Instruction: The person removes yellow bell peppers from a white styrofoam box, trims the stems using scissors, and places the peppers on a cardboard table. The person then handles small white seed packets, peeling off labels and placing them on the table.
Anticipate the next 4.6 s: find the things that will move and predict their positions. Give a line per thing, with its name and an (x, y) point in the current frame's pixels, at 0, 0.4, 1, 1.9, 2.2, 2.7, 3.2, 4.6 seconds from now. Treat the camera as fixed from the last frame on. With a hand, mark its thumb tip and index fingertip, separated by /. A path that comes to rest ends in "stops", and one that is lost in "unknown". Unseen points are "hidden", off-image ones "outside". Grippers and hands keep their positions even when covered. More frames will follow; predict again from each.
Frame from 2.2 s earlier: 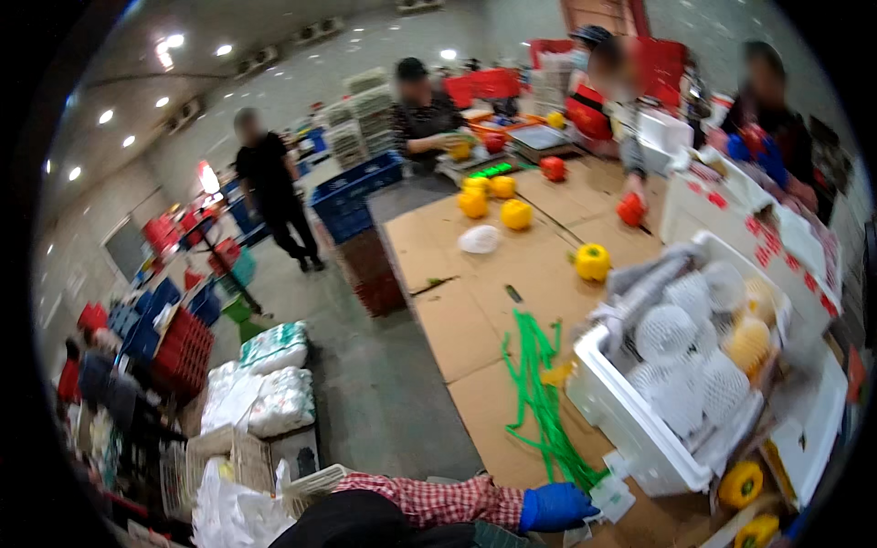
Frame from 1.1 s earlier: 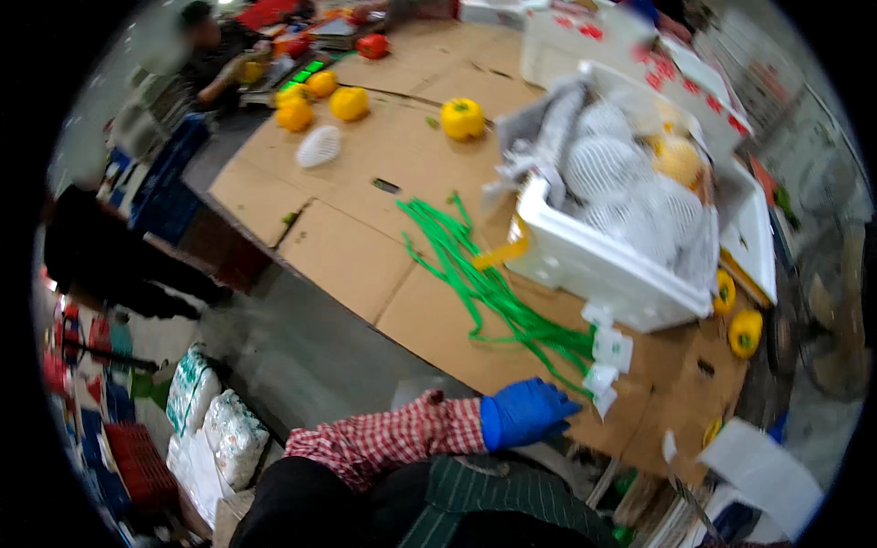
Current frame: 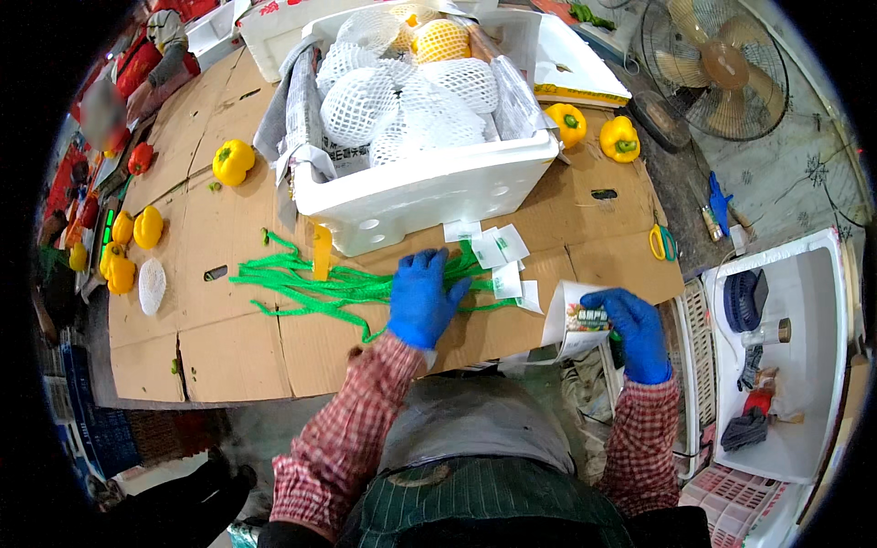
strip of printed barcode labels: (575, 318) (577, 322) (575, 298) (529, 288) (551, 298) (561, 302) hidden (474, 334)
left hand: (461, 281)/(453, 256) (462, 289)/(467, 278) (426, 295)/(434, 258) (535, 337)/(525, 312) (526, 352)/(517, 324) (547, 352)/(531, 326) (552, 350)/(531, 322) (465, 332)/(458, 322)
right hand: (605, 303)/(590, 304) (597, 309)/(583, 308) (587, 276)/(572, 279) (549, 383)/(534, 373) (533, 462)/(474, 455) (487, 423)/(451, 409) (513, 425)/(491, 409) (539, 258)/(530, 252)

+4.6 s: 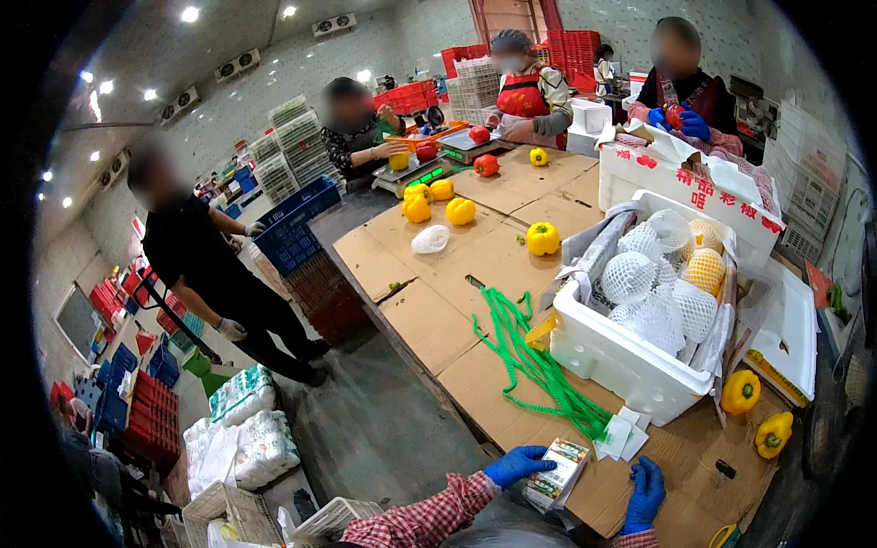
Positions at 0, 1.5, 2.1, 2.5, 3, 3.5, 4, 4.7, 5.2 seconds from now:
strip of printed barcode labels: (556, 473) (554, 472) (554, 471) (555, 471) (554, 470) (557, 478) (559, 469) (571, 499) (644, 543)
left hand: (555, 464)/(558, 458) (553, 463)/(556, 455) (552, 461)/(556, 454) (552, 460)/(555, 456) (551, 461)/(554, 455) (555, 470)/(560, 463) (549, 464)/(554, 456) (557, 506)/(561, 492) (570, 424)/(572, 417)
right hand: (642, 471)/(642, 463) (638, 472)/(639, 464) (639, 471)/(638, 464) (638, 470)/(639, 464) (639, 470)/(638, 463) (637, 474)/(639, 469) (632, 470)/(635, 464) (580, 501)/(583, 482) (703, 498)/(703, 483)

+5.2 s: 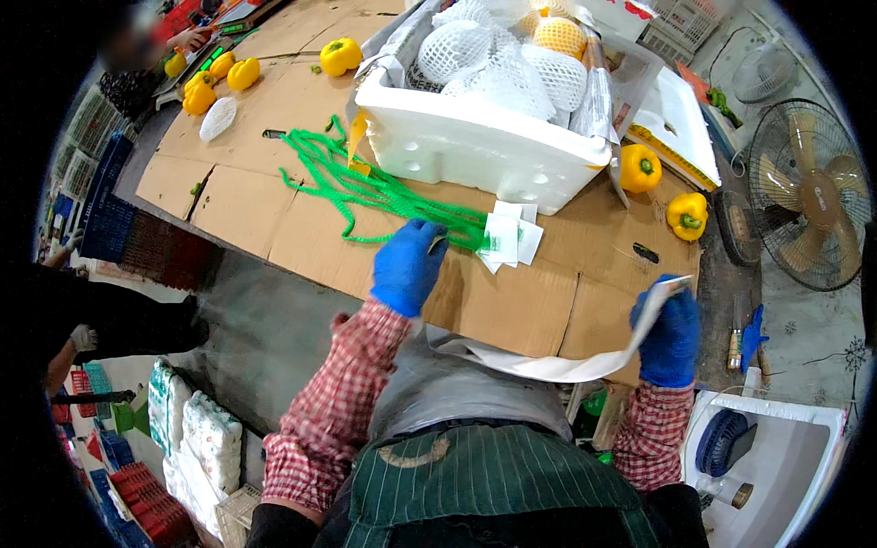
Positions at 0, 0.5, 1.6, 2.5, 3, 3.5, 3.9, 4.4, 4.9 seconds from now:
strip of printed barcode labels: (603, 364) (554, 321) (485, 362) (487, 347) (496, 354) (480, 348) (475, 342) (478, 338) (488, 349)
green mesh bag with white tag: hidden (444, 222) (450, 262) (448, 267) stops
left hand: (441, 244)/(439, 235) (428, 226)/(426, 214) (440, 293)/(466, 283) (465, 329)/(466, 288) (466, 326)/(464, 286) (467, 327)/(466, 288) (467, 326)/(468, 287) (472, 329)/(473, 289) (476, 333)/(476, 294)
right hand: (651, 297)/(644, 277) (566, 300)/(555, 284) (502, 350)/(485, 338) (503, 316)/(495, 296) (505, 311)/(504, 307) (489, 305)/(500, 317) stops

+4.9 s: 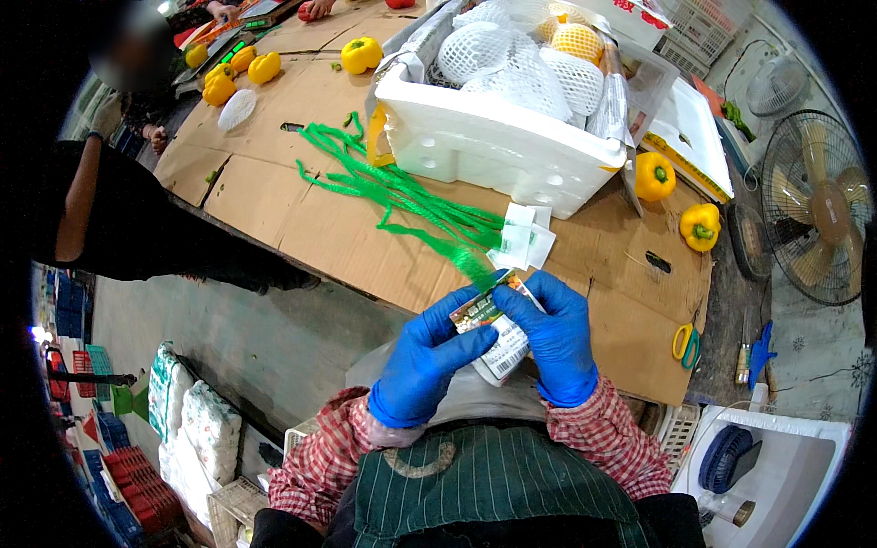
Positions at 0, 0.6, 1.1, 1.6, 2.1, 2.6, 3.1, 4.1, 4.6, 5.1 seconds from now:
strip of printed barcode labels: (499, 340) (479, 336) (547, 286) (547, 286) (547, 286) (547, 286) (547, 286) (547, 286) (561, 243) (565, 237)
green mesh bag with white tag: (466, 263) (408, 210) (449, 216) (501, 279) (511, 299) (511, 309) (513, 304) (293, 108) stops
green mesh bag with white tag: hidden hidden hidden hidden hidden hidden hidden hidden (474, 243) (451, 222)
left hand: (486, 329)/(487, 290) (402, 233)/(412, 226) (451, 225)/(456, 208) (457, 240)/(456, 225) (478, 253)/(489, 232) (487, 251)/(491, 234) (496, 259)/(495, 230) (282, 153)/(283, 131) (440, 251)/(449, 225) (454, 260)/(467, 238)
right hand: (500, 295)/(509, 313) (490, 339)/(492, 325) (596, 270)/(612, 239) (519, 253)/(517, 225) (534, 241)/(518, 224) (537, 242)/(516, 235) (518, 247)/(518, 236) (601, 267)/(605, 259) (583, 284)/(591, 270) (553, 293)/(549, 276)

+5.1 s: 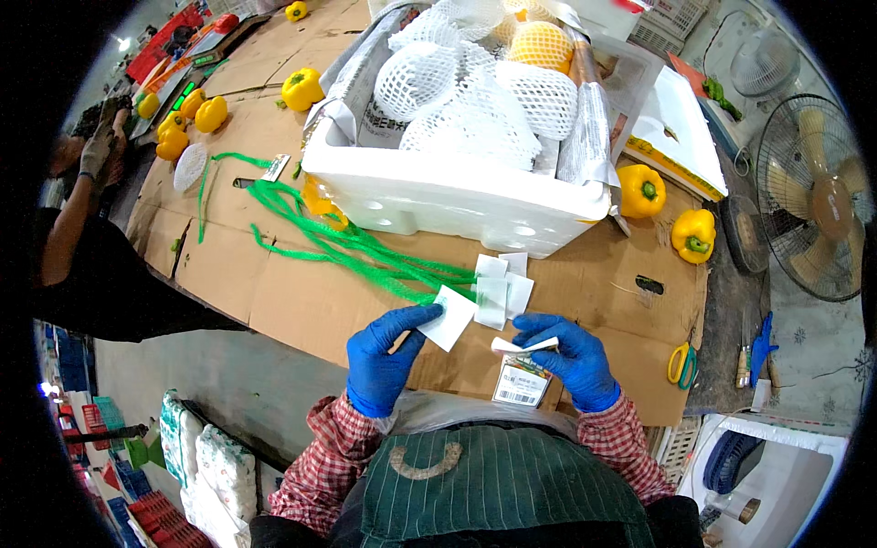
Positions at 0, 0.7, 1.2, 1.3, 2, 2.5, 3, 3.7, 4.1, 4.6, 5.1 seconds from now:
strip of printed barcode labels: (523, 373) (486, 417) (467, 455) (476, 463) (504, 467) (515, 414) (495, 426) (504, 422) (500, 421) (495, 432) (492, 411)
green mesh bag with white tag: (414, 295) (448, 310) (429, 325) (415, 324) (426, 342) (440, 317) (422, 328) (430, 328) (428, 328) (414, 338) (320, 315)
left hand: (422, 334)/(433, 311) (453, 355)/(459, 333) (442, 364)/(449, 346) (435, 363)/(439, 344) (458, 389)/(453, 364) (459, 355)/(454, 323) (456, 381)/(451, 344) (468, 384)/(460, 346) (469, 392)/(458, 350) (459, 386)/(455, 358) (346, 327)/(353, 307)
right hand: (531, 360)/(525, 343) (500, 382)/(487, 343) (488, 423)/(477, 414) (495, 421)/(484, 412) (486, 394)/(470, 383) (494, 352)/(489, 342) (484, 365)/(491, 371) (482, 362)/(488, 363) (478, 363)/(483, 362) (467, 368)/(477, 367) (504, 385)/(505, 364)

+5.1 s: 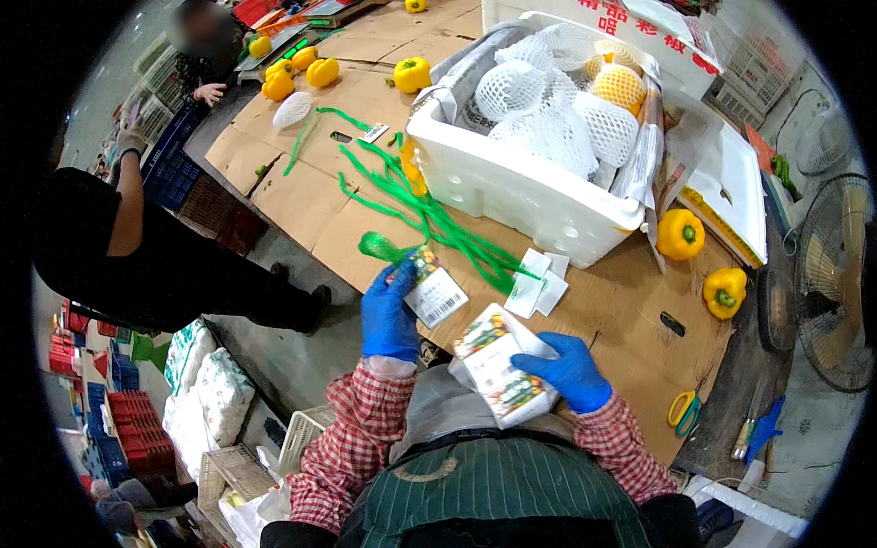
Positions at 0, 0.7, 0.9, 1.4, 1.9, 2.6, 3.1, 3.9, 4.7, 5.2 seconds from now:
strip of printed barcode labels: (502, 364) (571, 345) (571, 345) (571, 345) (571, 345) (571, 345) (571, 345) (571, 345) (600, 318) (545, 333)
green mesh bag with white tag: (384, 249) (497, 293) (511, 327) (506, 356) (520, 364) (495, 349) (437, 319) (367, 96) stops
green mesh bag with white tag: hidden hidden hidden hidden hidden hidden hidden hidden (485, 263) (489, 290)
left hand: (402, 266)/(412, 254) (500, 313)/(517, 313) (461, 304)/(485, 305) (501, 326)/(503, 303) (486, 312)/(510, 312) (484, 319)/(483, 323) (377, 253)/(383, 257) (346, 174)/(345, 154) (507, 297)/(503, 286) (490, 320)/(489, 304)
right hand: (518, 359)/(524, 347) (551, 339)/(541, 318) (543, 322)/(548, 292) (540, 327)/(528, 303) (557, 323)/(539, 321) (561, 301)/(555, 272) (584, 294)/(566, 293) (643, 315)/(653, 304) (604, 308)/(603, 300) (532, 305)/(540, 303)

